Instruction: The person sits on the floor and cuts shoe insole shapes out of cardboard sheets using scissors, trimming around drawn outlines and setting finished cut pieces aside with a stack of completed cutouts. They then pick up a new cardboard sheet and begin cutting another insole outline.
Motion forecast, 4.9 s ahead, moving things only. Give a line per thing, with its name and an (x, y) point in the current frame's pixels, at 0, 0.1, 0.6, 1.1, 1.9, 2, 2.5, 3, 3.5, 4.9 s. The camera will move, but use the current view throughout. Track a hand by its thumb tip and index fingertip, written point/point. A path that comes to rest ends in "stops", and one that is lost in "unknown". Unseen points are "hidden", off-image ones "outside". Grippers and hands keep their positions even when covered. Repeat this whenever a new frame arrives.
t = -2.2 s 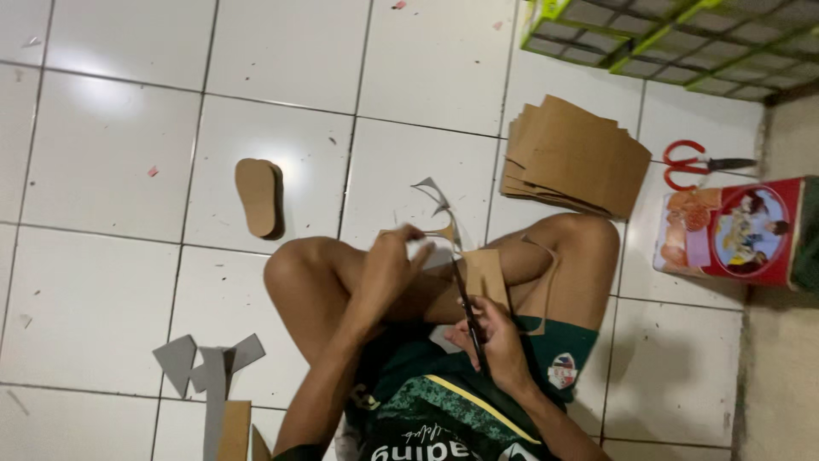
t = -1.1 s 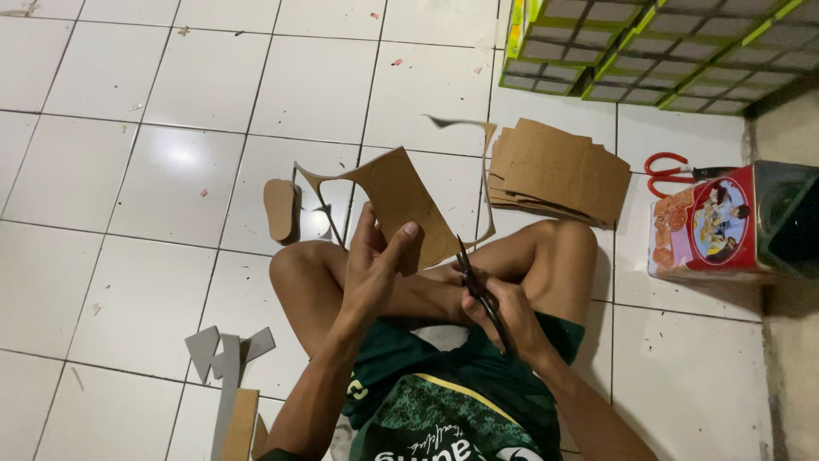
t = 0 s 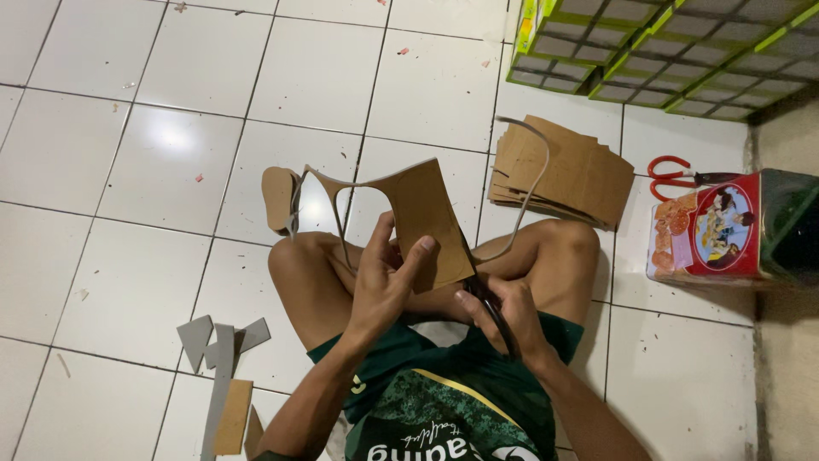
cardboard piece with insole outline: (426, 224) (425, 224) (427, 225) (422, 232) (429, 243) (430, 244) (434, 247) (444, 270) (448, 276) (456, 294)
left hand: (429, 242)/(421, 217) (428, 242)/(418, 214) (429, 244)/(421, 214) (411, 232)/(404, 211) (428, 247)/(416, 217) (428, 248)/(417, 218) (435, 251)/(424, 223) (433, 240)/(428, 221) (437, 245)/(432, 231) (451, 253)/(448, 238)
right hand: (461, 294)/(472, 307) (463, 296)/(466, 301) (466, 296)/(469, 301) (457, 300)/(463, 306) (462, 296)/(461, 285) (462, 297)/(461, 283) (464, 295)/(463, 291) (452, 305)/(466, 290) (467, 318)/(461, 293) (464, 286)/(464, 275)

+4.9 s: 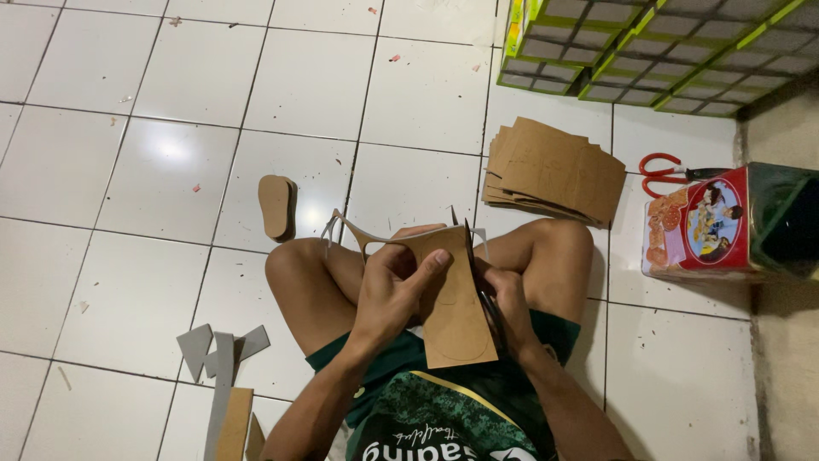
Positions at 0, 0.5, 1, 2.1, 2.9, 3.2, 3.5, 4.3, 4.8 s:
black scissors: (479, 279) (477, 280) (476, 278) (469, 268) (453, 257) (458, 257) (462, 261) stops
cardboard piece with insole outline: (452, 295) (441, 295) (429, 294) (407, 247) (386, 257) (390, 257) (388, 255) (381, 250) (380, 240)
left hand: (445, 254)/(442, 240) (442, 256)/(437, 213) (438, 253)/(429, 254) (430, 248)/(402, 189) (418, 233)/(393, 206) (423, 237)/(400, 205) (422, 240)/(403, 205) (422, 239)/(412, 200) (413, 230)/(411, 205)
right hand: (460, 287)/(460, 276) (469, 289)/(464, 282) (463, 291)/(464, 284) (450, 267)/(450, 263) (436, 267)/(433, 252) (442, 262)/(441, 267) (446, 265)/(448, 264) (448, 273)/(444, 260) (441, 274)/(440, 264)

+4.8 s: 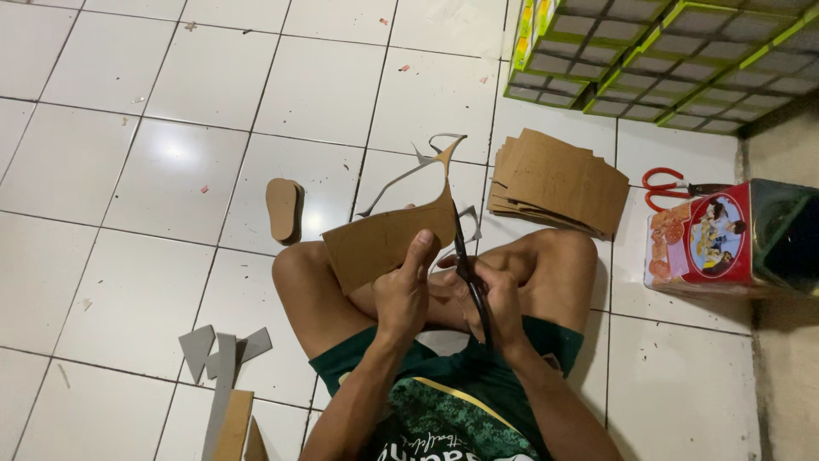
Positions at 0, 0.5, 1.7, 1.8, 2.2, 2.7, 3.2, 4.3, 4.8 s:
cardboard piece with insole outline: (388, 245) (393, 249) (388, 235) (387, 231) (384, 218) (378, 204) (387, 215) (395, 204) (399, 204)
left hand: (422, 235)/(418, 210) (427, 245)/(437, 242) (426, 244)/(421, 248) (426, 242)/(422, 236) (418, 239)/(417, 240) (409, 222)/(404, 217) (418, 235)/(420, 234) (418, 233)/(414, 223) (419, 232)/(415, 222)

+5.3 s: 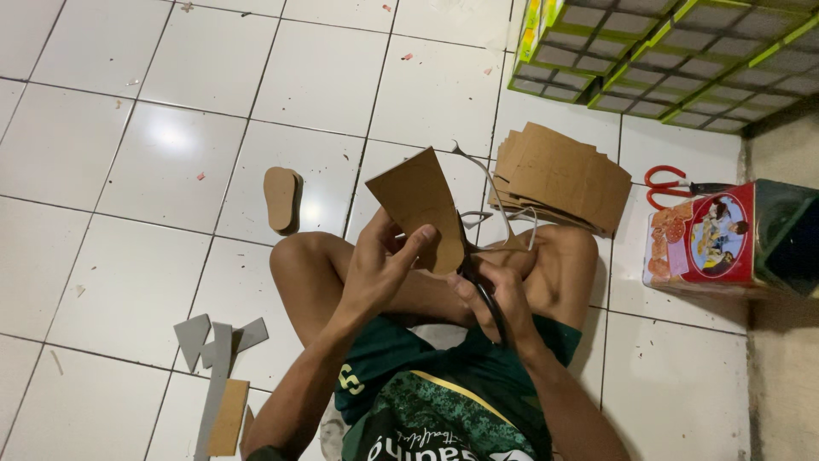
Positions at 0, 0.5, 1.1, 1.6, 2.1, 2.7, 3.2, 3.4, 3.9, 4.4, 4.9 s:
cardboard piece with insole outline: (420, 209) (424, 211) (435, 226) (442, 230) (444, 240) (448, 257) (442, 257) (442, 256) (448, 274) (439, 273) (428, 270)
left hand: (429, 230)/(426, 209) (434, 233)/(429, 219) (439, 229)/(432, 207) (443, 233)/(437, 212) (438, 221)/(432, 213) (446, 237)/(443, 227) (442, 235)/(440, 222) (442, 230)/(440, 222) (450, 245)/(449, 233) (447, 242)/(447, 229) (440, 240)/(437, 232)
right hand: (455, 280)/(454, 284) (461, 284)/(458, 280) (460, 285)/(467, 280) (468, 282)/(470, 283) (470, 280)/(468, 279) (473, 280)/(463, 271) (471, 286)/(476, 289) (470, 286)/(473, 279) (470, 283)/(471, 272) (468, 281)/(466, 276) (466, 285)/(461, 275)

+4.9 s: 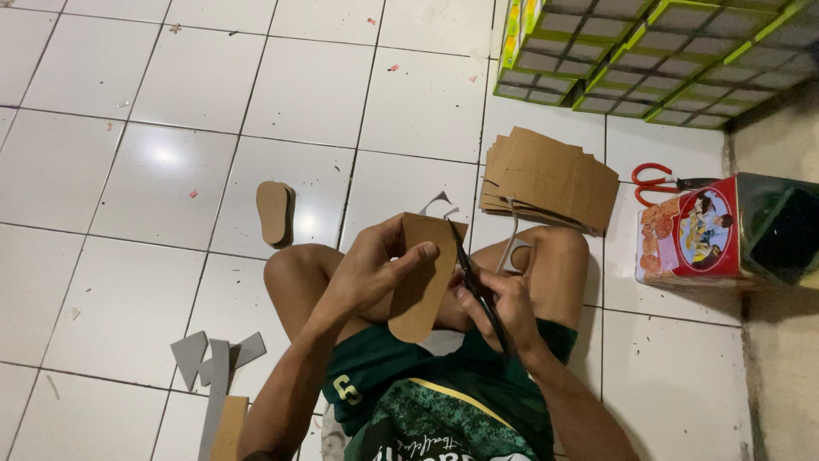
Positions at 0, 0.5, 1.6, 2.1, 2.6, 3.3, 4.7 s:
black scissors: (473, 282) (454, 269) (456, 262) stops
cardboard piece with insole outline: (421, 277) (403, 246) (405, 254) (403, 252) (402, 244) (402, 254) (392, 249)
left hand: (431, 246)/(428, 239) (424, 240)/(385, 208) (425, 249)/(397, 214) (423, 249)/(403, 209) (424, 236)/(405, 205) (428, 249)/(413, 213) (421, 246)/(416, 225)
right hand: (459, 290)/(454, 280) (437, 272)/(439, 270) (442, 271)/(442, 270) (445, 272)/(438, 261) (442, 271)/(438, 264) (449, 273)/(446, 273) (438, 267)/(442, 268)

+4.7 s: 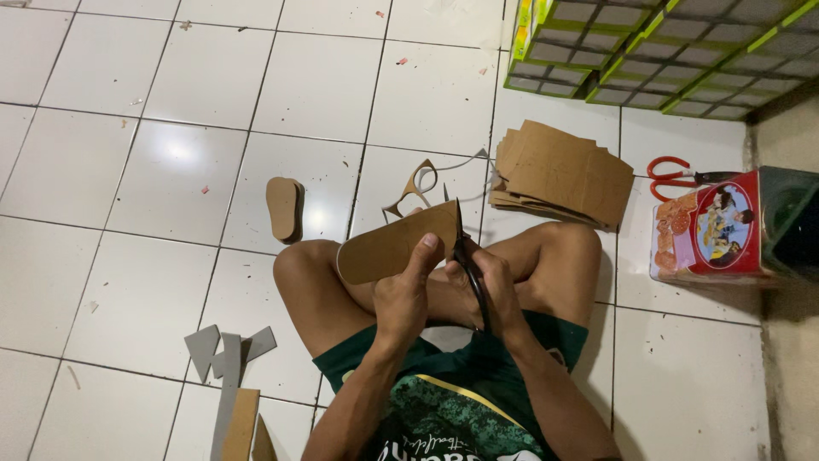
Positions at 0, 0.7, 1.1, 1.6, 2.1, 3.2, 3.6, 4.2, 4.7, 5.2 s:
black scissors: (466, 259) (469, 264) (469, 267) (468, 262) (467, 266) (471, 275) (474, 279) (476, 281) stops
cardboard piece with insole outline: (399, 246) (397, 241) (394, 235) (400, 234) (397, 232) (396, 218) stops
left hand: (429, 242)/(424, 221) (427, 241)/(424, 220) (424, 239)/(422, 216) (429, 240)/(430, 236) (429, 240)/(428, 239) (428, 238)/(420, 228) (430, 239)/(421, 229) (426, 240)/(422, 224) (427, 243)/(422, 234) (423, 244)/(420, 232)
right hand: (446, 264)/(450, 264) (455, 275)/(457, 279) (453, 276)/(448, 267) (452, 272)/(454, 272) (455, 281)/(457, 281) (458, 288)/(451, 279) (457, 292)/(454, 283) (456, 294)/(459, 283) (460, 295)/(463, 293) (464, 291)/(467, 291)

